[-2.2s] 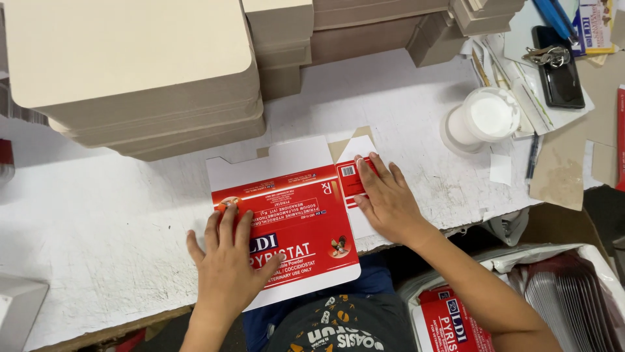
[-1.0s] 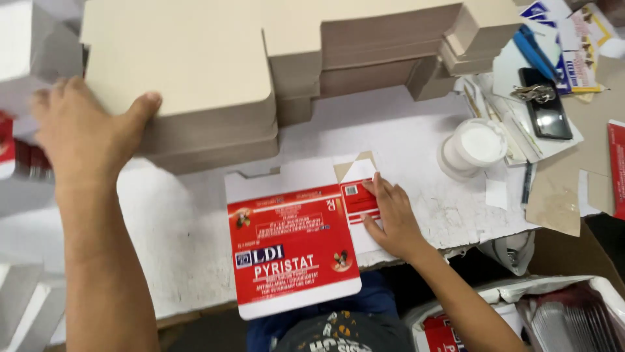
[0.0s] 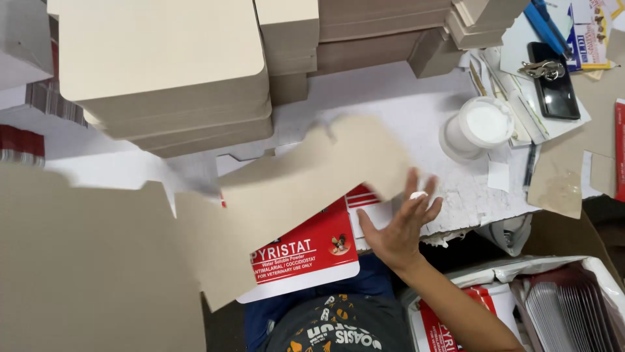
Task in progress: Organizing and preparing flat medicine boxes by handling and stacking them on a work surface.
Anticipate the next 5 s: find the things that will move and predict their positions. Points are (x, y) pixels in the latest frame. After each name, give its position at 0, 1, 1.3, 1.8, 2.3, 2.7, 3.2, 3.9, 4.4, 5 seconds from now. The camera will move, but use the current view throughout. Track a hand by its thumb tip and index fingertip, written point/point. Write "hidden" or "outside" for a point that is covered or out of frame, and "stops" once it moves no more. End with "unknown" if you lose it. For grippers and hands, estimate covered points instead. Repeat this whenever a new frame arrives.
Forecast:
right hand: (362, 211)/(425, 197) (395, 204)/(430, 162) (367, 219)/(380, 173) (369, 212)/(380, 170) (370, 209)/(383, 166) (368, 196)/(354, 174) (365, 189)/(349, 178) (377, 209)/(358, 196) (365, 184)/(351, 173) (406, 208)/(399, 188)

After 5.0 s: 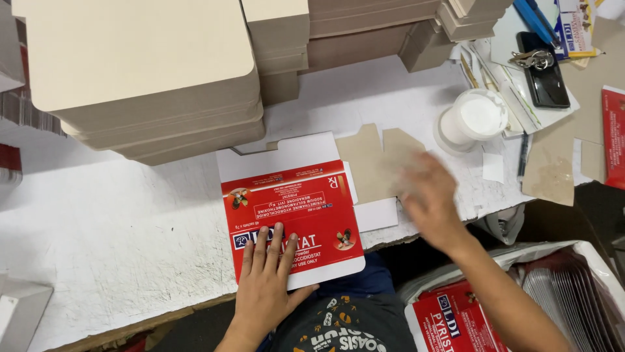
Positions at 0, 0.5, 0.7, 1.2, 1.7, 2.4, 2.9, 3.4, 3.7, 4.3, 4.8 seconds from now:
red Pyristat flat carton: (163, 39) (163, 39) (163, 39) (163, 39) (163, 39) (163, 39) (163, 39) (193, 11) (201, 66) (241, 227) (228, 225)
left hand: (320, 288)/(292, 238) (317, 285)/(291, 239) (316, 284)/(291, 239) (305, 291)/(298, 235) (274, 241)/(237, 206) (289, 232)/(260, 196) (356, 206)/(344, 171) (354, 205)/(343, 170) (354, 205)/(341, 169) (322, 212)/(311, 200) (291, 240)/(282, 210)
right hand: (408, 198)/(401, 178) (417, 165)/(436, 135) (418, 167)/(436, 134) (397, 193)/(426, 142) (359, 195)/(363, 160) (361, 192)/(368, 157) (364, 164)/(376, 107) (374, 3)/outside (376, 92)/(368, 51) (353, 188)/(368, 151) (350, 189)/(375, 150)

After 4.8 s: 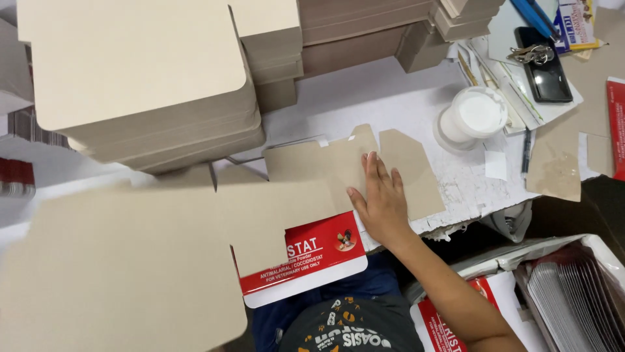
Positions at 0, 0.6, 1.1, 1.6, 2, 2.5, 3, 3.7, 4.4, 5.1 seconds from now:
red Pyristat flat carton: (229, 230) (301, 215) (302, 216) (304, 218) (305, 215) (304, 215) (301, 213) (301, 217) (297, 215) (296, 214)
left hand: (291, 243)/(283, 214) (286, 239)/(265, 208) (287, 245)/(263, 208) (297, 258)/(279, 214) (327, 287)/(304, 235) (322, 288)/(305, 232) (322, 287)/(301, 234) (326, 290)/(304, 237) (320, 291)/(305, 235) (319, 291)/(300, 237)
right hand: (350, 191)/(374, 153) (355, 193)/(384, 148) (353, 196)/(382, 149) (355, 195)/(385, 148) (449, 135)/(484, 101) (451, 136)/(476, 114) (427, 169)/(419, 156) (359, 177)/(346, 169) (416, 176)/(433, 138) (360, 201)/(367, 162)

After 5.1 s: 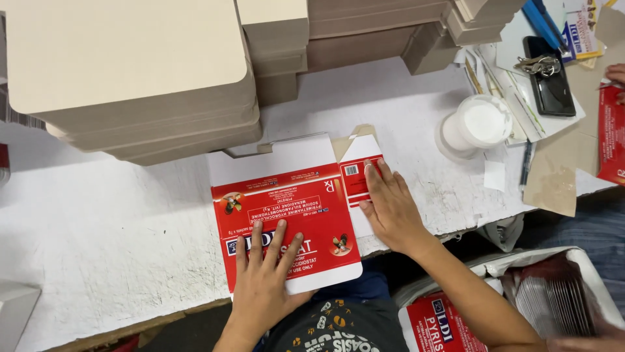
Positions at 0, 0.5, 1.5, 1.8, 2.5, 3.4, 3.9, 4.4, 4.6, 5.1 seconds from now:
red Pyristat flat carton: (151, 41) (151, 41) (176, 10) outside outside (307, 211) (305, 214) (306, 213) (305, 219) (307, 221)
left hand: (315, 292)/(299, 236) (280, 246)/(239, 208) (3, 24)/outside outside outside (270, 232)/(245, 196) (267, 233)/(249, 201) (305, 268)/(282, 224) (326, 302)/(300, 245) (327, 302)/(300, 246)
right hand: (361, 202)/(370, 164) (361, 203)/(370, 165) (359, 204)/(374, 163) (359, 205)/(377, 163) (365, 206)/(382, 163) (378, 206)/(396, 171) (380, 209)/(392, 174) (380, 210)/(398, 168) (384, 204)/(378, 169) (377, 190)/(357, 179)

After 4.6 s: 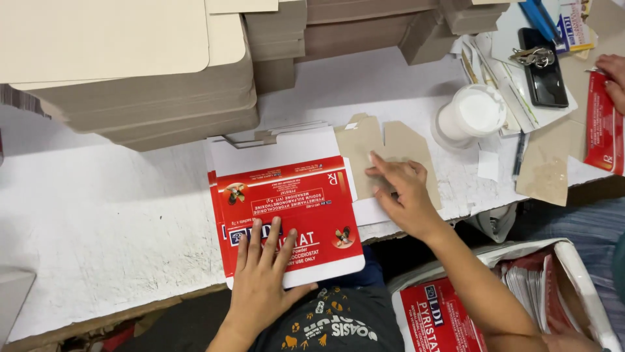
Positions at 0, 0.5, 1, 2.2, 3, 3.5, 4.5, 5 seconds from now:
red Pyristat flat carton: (130, 29) (130, 29) (130, 29) (130, 29) (130, 17) (198, 97) (292, 207) (292, 207)
left hand: (316, 288)/(291, 231) (317, 288)/(291, 232) (318, 286)/(292, 232) (273, 242)/(245, 207) (23, 19)/outside unknown
right hand: (375, 191)/(370, 156) (368, 177)/(349, 167) (379, 210)/(359, 201) (357, 193)/(365, 156) (356, 192)/(364, 156) (365, 196)/(371, 152) (369, 197)/(384, 164) (372, 183)/(359, 150)

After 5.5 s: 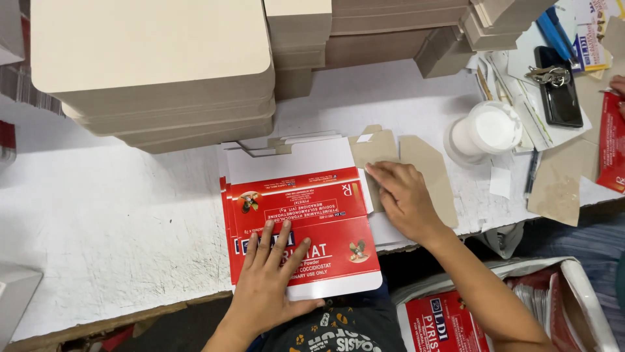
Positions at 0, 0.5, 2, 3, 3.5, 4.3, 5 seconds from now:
red Pyristat flat carton: (174, 33) (174, 33) (174, 33) (189, 17) (244, 112) (302, 212) (305, 212)
left hand: (324, 304)/(306, 242) (326, 301)/(306, 241) (291, 252)/(262, 209) (131, 55)/(25, 14) unknown
right hand: (384, 191)/(369, 165) (376, 187)/(362, 166) (375, 199)/(386, 161) (372, 201)/(383, 164) (378, 201)/(389, 159) (380, 201)/(394, 161) (385, 210)/(391, 176)

